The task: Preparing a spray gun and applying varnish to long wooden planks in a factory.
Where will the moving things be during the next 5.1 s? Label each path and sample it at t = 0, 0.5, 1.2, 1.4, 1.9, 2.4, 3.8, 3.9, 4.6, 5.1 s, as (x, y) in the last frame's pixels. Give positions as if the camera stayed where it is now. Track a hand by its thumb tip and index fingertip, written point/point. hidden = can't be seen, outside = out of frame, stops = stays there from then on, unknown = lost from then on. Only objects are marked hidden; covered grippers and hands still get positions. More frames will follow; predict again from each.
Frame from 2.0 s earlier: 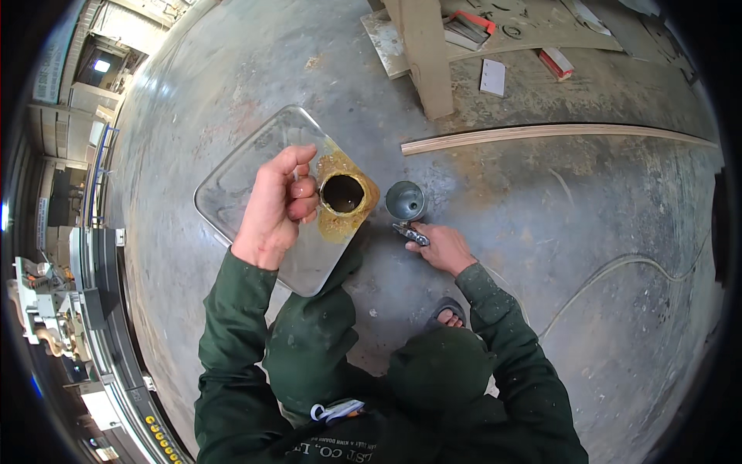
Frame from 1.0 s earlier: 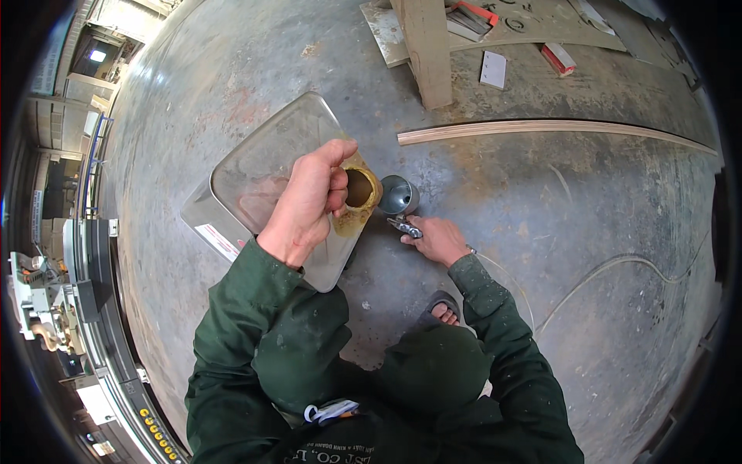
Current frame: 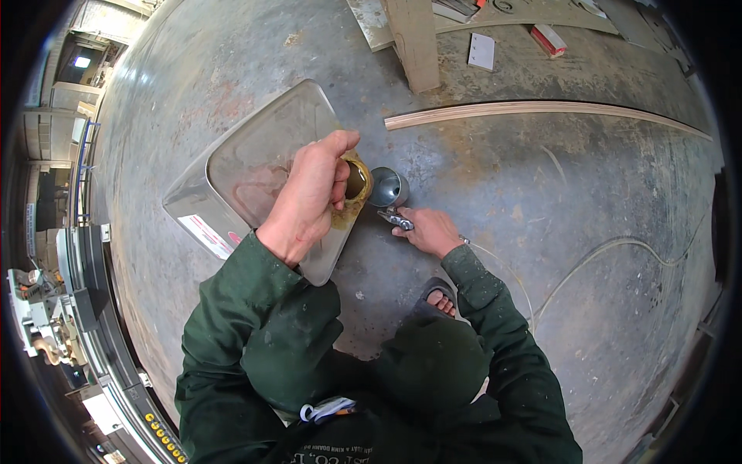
square metal varnish can: (267, 186) (265, 187) (269, 187) (269, 187) (271, 187) (282, 178) (218, 162) (220, 159) (215, 163) (215, 163)
metal spray gun with cup: (391, 202) (392, 205) (391, 208) (392, 208) (392, 209) (393, 206) (332, 180) (331, 175) (392, 157) (400, 179)
left hand: (349, 134)/(344, 156) (361, 142)/(347, 167) (366, 146)/(353, 171) (366, 144)/(354, 170) (368, 147)/(355, 171) (335, 127)/(321, 153) (187, 118)/(198, 142) (182, 117)/(194, 142) unknown
right hand: (397, 232)/(402, 214) (397, 235)/(402, 216) (395, 238)/(400, 220) (395, 238)/(399, 220) (396, 238)/(400, 220) (397, 237)/(402, 217) (339, 216)/(344, 197) (336, 212)/(342, 191) (381, 206)/(393, 176) (389, 231)/(400, 206)

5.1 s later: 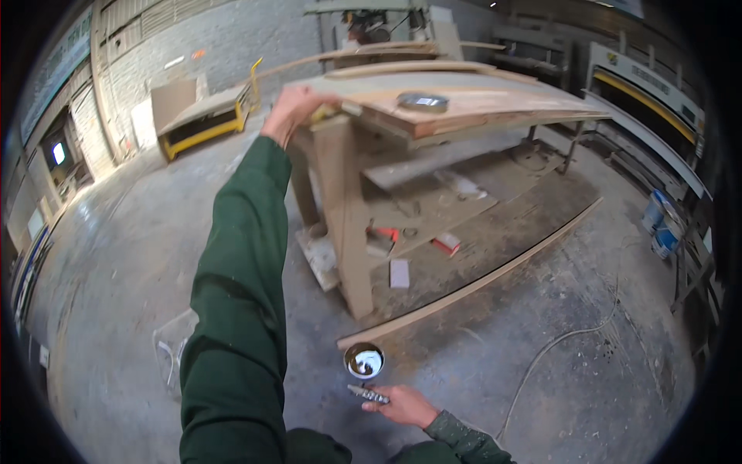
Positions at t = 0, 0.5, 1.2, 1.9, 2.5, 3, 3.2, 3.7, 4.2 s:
metal spray gun with cup: (365, 374) (349, 373) (355, 374) (345, 372) (356, 377) (339, 367) (340, 373) (377, 366) (576, 200)
small round plastic can cap: (323, 113) (183, 321) (198, 350) (204, 355) (204, 351) (205, 352) (203, 357) (208, 376) hidden
left hand: (336, 101)/(321, 104) (185, 331)/(175, 318) (198, 359)/(194, 331) (202, 358)/(190, 308) (202, 355)/(187, 317) (203, 354)/(192, 325) (199, 355)/(181, 329) (189, 362)/(183, 353) (413, 108)/(389, 99)
right hand: (365, 406)/(368, 391) (350, 405)/(348, 386) (354, 408)/(355, 389) (344, 404)/(345, 388) (357, 413)/(356, 394) (338, 400)/(337, 386) (340, 405)/(339, 389) (367, 399)/(372, 381) (575, 236)/(559, 225)

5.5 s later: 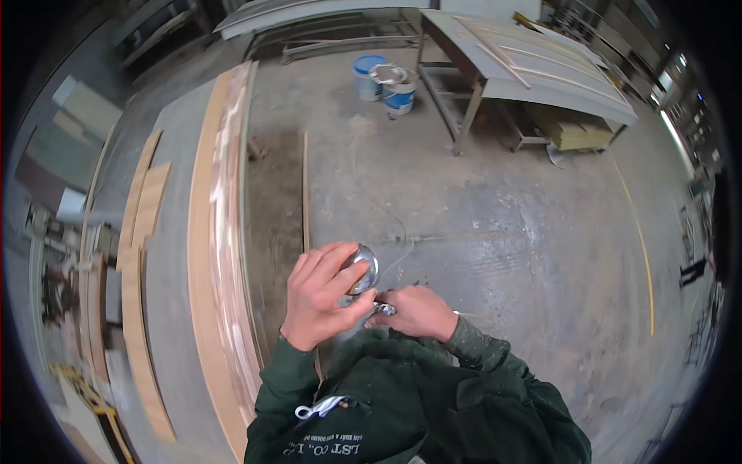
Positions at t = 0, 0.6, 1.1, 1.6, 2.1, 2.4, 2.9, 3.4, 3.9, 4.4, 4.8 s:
metal spray gun with cup: (371, 297) (339, 138) (351, 94) (375, 72) (314, 115) (280, 104) (237, 92) (225, 93) (231, 92) (241, 85) (256, 52)
shiny round spray cup lid: (358, 268) (309, 144) (342, 99) (385, 71) (328, 64) (301, 62) (264, 62) (245, 68) (250, 70) (275, 65) (296, 30)
long light oak plank: (202, 249) (202, 249) (202, 249) (202, 249) (202, 249) (202, 249) (202, 249) (246, 262) (246, 262) (238, 234) (232, 239)
left hand: (364, 292)/(361, 265) (353, 114)/(355, 94) (364, 69)/(373, 51) (361, 48)/(352, 31) (289, 82)/(277, 72) (244, 93)/(226, 85) (231, 194)/(217, 204) (212, 199)/(201, 213) (222, 193)/(199, 200) (215, 206)/(194, 210) (212, 203)/(192, 209)
right hand: (373, 324)/(377, 305) (355, 162)/(357, 157) (348, 112)/(357, 106) (355, 93)/(358, 87) (308, 128)/(304, 123) (272, 131)/(270, 126) (241, 110)/(250, 112) (232, 104)/(238, 105) (237, 103)/(244, 104) (239, 102)/(244, 103) (252, 64)/(259, 68)

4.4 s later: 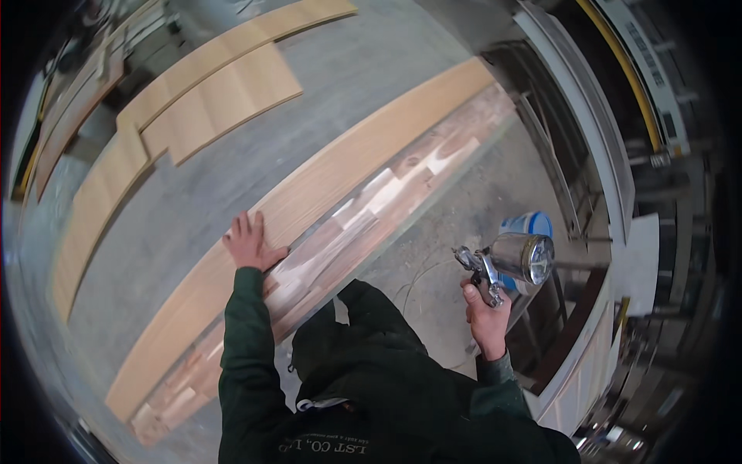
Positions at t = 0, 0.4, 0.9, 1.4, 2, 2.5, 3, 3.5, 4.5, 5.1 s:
metal spray gun with cup: (502, 263) (566, 278) (580, 236) (516, 170) (550, 100) (544, 110) (565, 135) (570, 159) (563, 175) (557, 175)
shiny round spray cup lid: (539, 259) (598, 287) (604, 236) (524, 158) (566, 95) (557, 104) (578, 128) (585, 155) (581, 173) (575, 171)
long light oak plank: (284, 211) (275, 203) (290, 164) (290, 164) (290, 164) (328, 173) (291, 173) (296, 171) (297, 166) (319, 210)
left hand: (284, 252)/(258, 213) (285, 245)/(258, 209) (348, 229)/(325, 210) (438, 168)/(427, 146) (502, 107)/(500, 96) (416, 109)/(403, 92) (358, 147)/(327, 135) (354, 149)/(324, 141) (340, 126)/(313, 150) (372, 194)/(334, 172)
right hand: (468, 286)/(467, 285) (544, 289)/(534, 283) (566, 248)/(556, 255) (513, 190)/(505, 186) (540, 105)/(541, 115) (537, 119)/(540, 130) (558, 148)/(560, 158) (562, 169)/(561, 182) (553, 184)/(546, 198) (548, 185)/(540, 195)

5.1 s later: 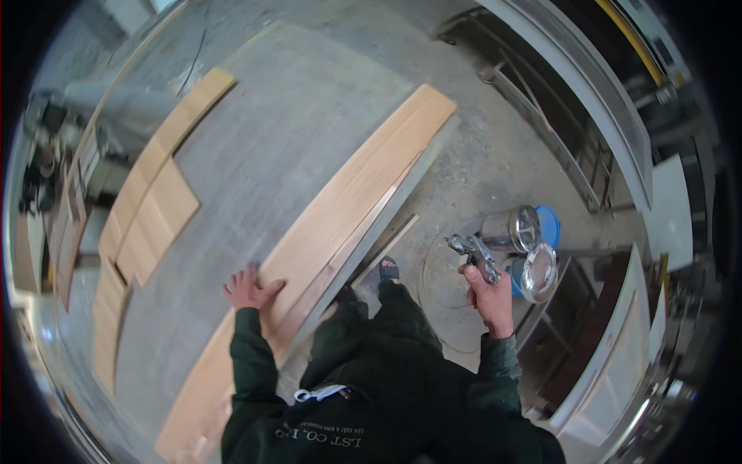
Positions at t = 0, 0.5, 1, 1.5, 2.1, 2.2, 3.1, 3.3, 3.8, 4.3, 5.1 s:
metal spray gun with cup: (493, 241) (461, 257) (441, 257) (453, 248) (490, 279) (497, 285) (506, 299) (518, 312) (524, 315) (507, 300) (493, 303)
shiny round spray cup lid: (525, 229) (492, 236) (470, 232) (484, 224) (523, 264) (532, 270) (544, 286) (555, 305) (559, 308) (544, 287) (529, 287)
long light oak plank: (296, 261) (270, 316) (263, 369) (270, 363) (309, 313) (312, 304) (271, 292) (271, 271) (269, 287) (307, 313) (264, 387)
left hand: (283, 285)/(250, 267) (257, 372)/(228, 329) (272, 398)/(245, 353) (279, 395)/(247, 355) (298, 377)/(268, 339) (313, 358)/(290, 318) (240, 312)/(243, 309) (247, 289)/(241, 290) (251, 303)/(242, 300) (300, 368)/(271, 330) (316, 364)/(291, 325)
right hand: (468, 266)/(465, 273) (448, 281)/(446, 284) (430, 285)/(429, 279) (436, 274)/(435, 271) (463, 304)/(460, 309) (469, 311)/(465, 315) (478, 325)/(473, 325) (491, 334)/(484, 334) (498, 332)/(491, 334) (481, 321)/(475, 325) (478, 320)/(473, 312)

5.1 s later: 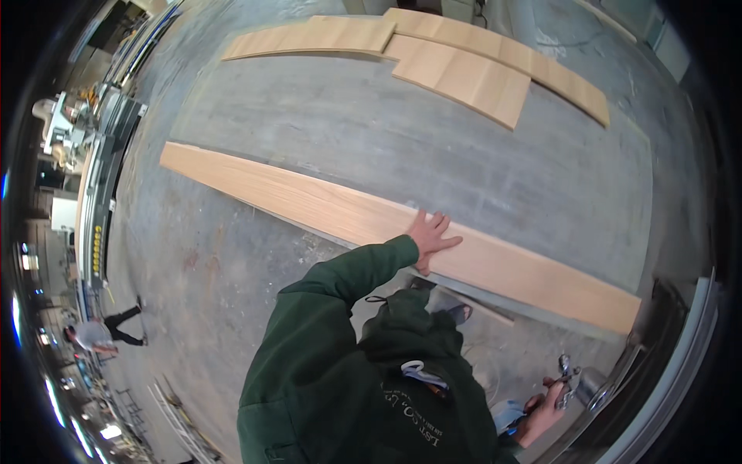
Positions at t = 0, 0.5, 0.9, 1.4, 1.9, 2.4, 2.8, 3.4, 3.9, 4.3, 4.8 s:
metal spray gun with cup: (576, 385) (593, 358) (587, 385) (575, 429) (570, 395) (558, 374) (576, 401) outside outside outside (565, 450)
shiny round spray cup lid: (601, 397) (620, 365) (609, 395) (582, 452) (583, 408) (571, 381) (591, 417) outside outside outside outside
long light oak plank: (400, 230) (382, 223) (427, 230) (525, 267) (547, 278) stops
left hand: (424, 273)/(463, 236) (411, 260)/(449, 229) (423, 276)/(462, 239) (398, 250)/(433, 222) (462, 271)/(491, 237) (462, 270)/(490, 239) (461, 270)/(489, 238) (461, 273)/(490, 240) stops
right hand: (563, 383)/(557, 379) (575, 358)/(566, 357) (567, 378)/(558, 378) (563, 416)/(549, 417) (548, 391)/(551, 387) (532, 375)/(544, 366) (556, 393)/(551, 399) (573, 447)/(559, 446) (544, 463)/outside (550, 458)/(534, 458) (559, 433)/(545, 436)

